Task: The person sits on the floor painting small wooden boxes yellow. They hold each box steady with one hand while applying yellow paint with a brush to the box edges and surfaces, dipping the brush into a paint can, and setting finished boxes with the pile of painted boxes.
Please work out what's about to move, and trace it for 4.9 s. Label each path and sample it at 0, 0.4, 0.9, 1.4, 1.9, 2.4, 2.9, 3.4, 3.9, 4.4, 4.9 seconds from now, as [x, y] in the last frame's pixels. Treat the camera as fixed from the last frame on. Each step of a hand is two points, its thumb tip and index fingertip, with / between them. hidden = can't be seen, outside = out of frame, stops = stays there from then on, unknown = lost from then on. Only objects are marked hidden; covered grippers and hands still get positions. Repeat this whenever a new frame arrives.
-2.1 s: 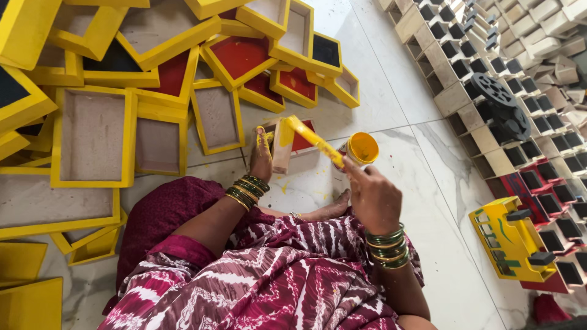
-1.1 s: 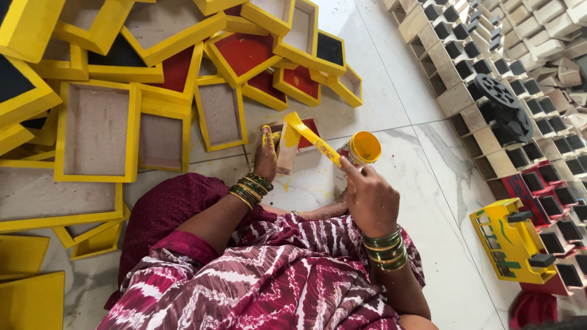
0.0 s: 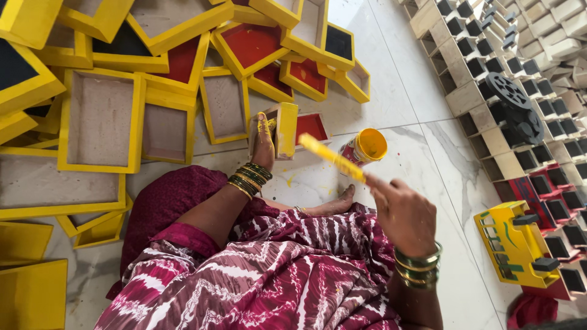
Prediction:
yellow paintbrush: [338, 160] [319, 158] [326, 141] [336, 140] [335, 170] [325, 162] [328, 140] [343, 151] [322, 173] [322, 165] [385, 166]
left hand: [263, 119]/[264, 112] [258, 119]/[268, 110] [269, 123]/[266, 110] [266, 122]/[265, 109] [265, 119]/[265, 109] [260, 119]/[273, 114] [262, 117]/[278, 110] [261, 115]/[267, 108] [266, 117]/[264, 104] [259, 113]/[272, 110] [265, 124]/[268, 121]
right hand: [375, 190]/[369, 175] [354, 187]/[343, 170] [358, 175]/[350, 154] [374, 180]/[365, 159] [377, 200]/[365, 185] [362, 191]/[349, 175] [361, 175]/[354, 154] [381, 189]/[374, 170] [361, 202]/[352, 184] [359, 196]/[351, 176] [397, 197]/[403, 187]

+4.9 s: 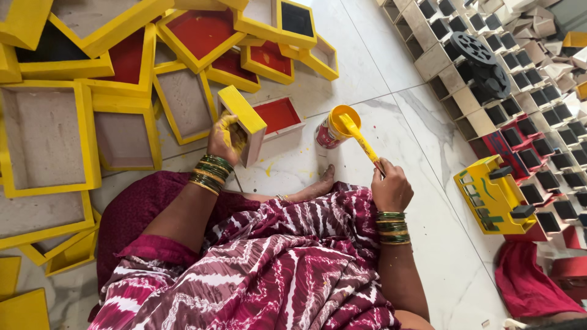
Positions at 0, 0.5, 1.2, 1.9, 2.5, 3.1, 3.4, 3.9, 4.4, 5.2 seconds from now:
yellow paintbrush: [361, 141] [358, 129] [370, 130] [364, 139] [369, 126] [305, 114] [311, 107] [293, 116] [270, 122] [286, 121]
small wooden box, partly painted yellow: [243, 123] [240, 114] [236, 122] [246, 116] [243, 119] [244, 110] [227, 112] [222, 111] [232, 115] [231, 117]
left hand: [234, 116]/[237, 112] [240, 117]/[246, 112] [231, 114]/[232, 110] [242, 116]/[244, 105] [216, 108]/[236, 98] [217, 102]/[237, 95] [198, 104]/[216, 96] [200, 107]/[209, 106] [206, 108]/[221, 104] [205, 109]/[222, 105]
right hand: [377, 170]/[381, 159] [374, 132]/[375, 133] [388, 146]/[388, 140] [379, 158]/[384, 154] [377, 151]/[380, 144] [321, 144]/[319, 134] [326, 135]/[324, 128] [314, 147]/[314, 132] [299, 149]/[294, 131] [317, 150]/[311, 131]

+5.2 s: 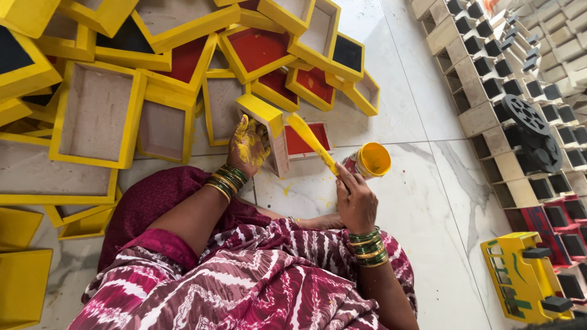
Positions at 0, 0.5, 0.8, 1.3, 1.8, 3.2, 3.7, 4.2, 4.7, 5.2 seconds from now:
yellow paintbrush: [316, 146] [317, 164] [309, 148] [319, 160] [306, 168] [304, 171] [308, 183] [304, 172] [301, 169] [316, 187]
left hand: [242, 118]/[259, 117] [240, 119]/[258, 117] [241, 118]/[260, 120] [238, 116]/[259, 113] [241, 116]/[262, 113] [240, 114]/[261, 113] [236, 111]/[256, 106] [235, 112]/[256, 107] [238, 112]/[259, 108] [233, 111]/[251, 107]
right hand: [339, 182]/[338, 161] [341, 194]/[338, 173] [329, 184]/[329, 162] [340, 192]/[338, 171] [334, 197]/[327, 174] [328, 201]/[324, 180] [329, 212]/[327, 191] [323, 208]/[321, 183] [321, 205]/[319, 181] [334, 218]/[332, 196]

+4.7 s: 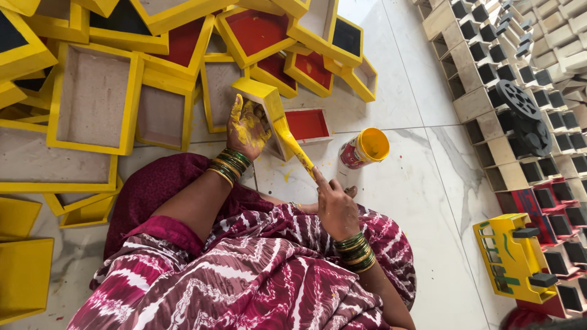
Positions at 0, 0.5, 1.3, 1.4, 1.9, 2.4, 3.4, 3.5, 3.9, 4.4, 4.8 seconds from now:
yellow paintbrush: [301, 155] [315, 173] [312, 169] [319, 158] [311, 147] [314, 151] [315, 115] [310, 110] [309, 110] [308, 116] [315, 108]
small wooden box, partly painted yellow: [264, 115] [261, 109] [262, 106] [264, 106] [272, 106] [271, 107] [281, 117] [284, 116] [284, 119] stops
left hand: [237, 98]/[258, 94] [232, 97]/[249, 93] [235, 94]/[255, 92] [238, 97]/[259, 94] [255, 106]/[270, 102] [267, 113]/[280, 105] [281, 133]/[288, 113] [284, 132]/[290, 113] [285, 133]/[291, 114] [287, 135]/[296, 117] [286, 139]/[298, 118]
right hand: [321, 191]/[319, 166] [333, 203]/[331, 182] [330, 199]/[329, 176] [335, 195]/[336, 171] [333, 191]/[331, 164] [345, 193]/[341, 164] [337, 153]/[337, 131] [333, 146]/[331, 123] [339, 146]/[333, 125] [331, 145]/[326, 123] [339, 139]/[335, 118]

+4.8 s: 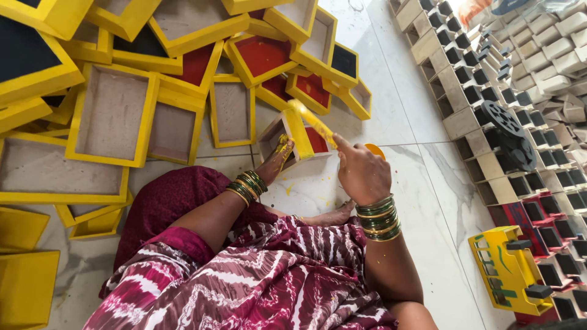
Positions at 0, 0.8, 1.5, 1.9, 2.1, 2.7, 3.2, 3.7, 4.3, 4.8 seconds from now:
yellow paintbrush: [317, 125] [388, 169] [379, 170] [371, 168] [368, 172] [379, 168] [381, 172] [376, 176] [376, 176] [381, 174]
small wooden box, partly painted yellow: [287, 138] [272, 147] [263, 151] [264, 153] [262, 150] [260, 151] [259, 151] [265, 156] [264, 153] [265, 150]
left hand: [287, 154]/[298, 135] [268, 140]/[263, 126] [252, 141]/[255, 136] [255, 140]/[258, 135] [249, 135]/[251, 130] [247, 132]/[253, 133] [245, 132]/[252, 131] [251, 138]/[257, 137] stops
right hand: [340, 153]/[336, 134] [397, 194]/[400, 193] [397, 172]/[399, 183] [386, 171]/[388, 174] [378, 173]/[378, 174] [391, 174]/[391, 175] [394, 178]/[396, 179] stops

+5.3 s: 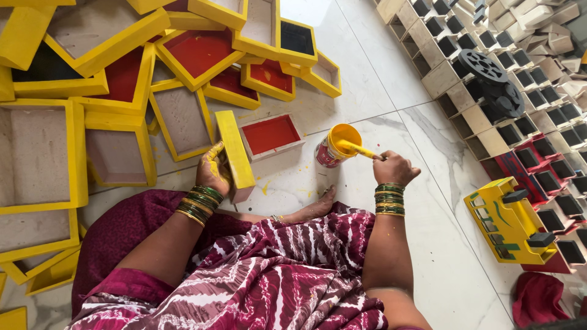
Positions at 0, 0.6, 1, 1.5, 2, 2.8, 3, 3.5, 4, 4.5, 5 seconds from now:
left hand: [219, 143]/[226, 141] [216, 143]/[227, 139] [212, 142]/[230, 138] [212, 140]/[228, 135] [208, 140]/[224, 132] stops

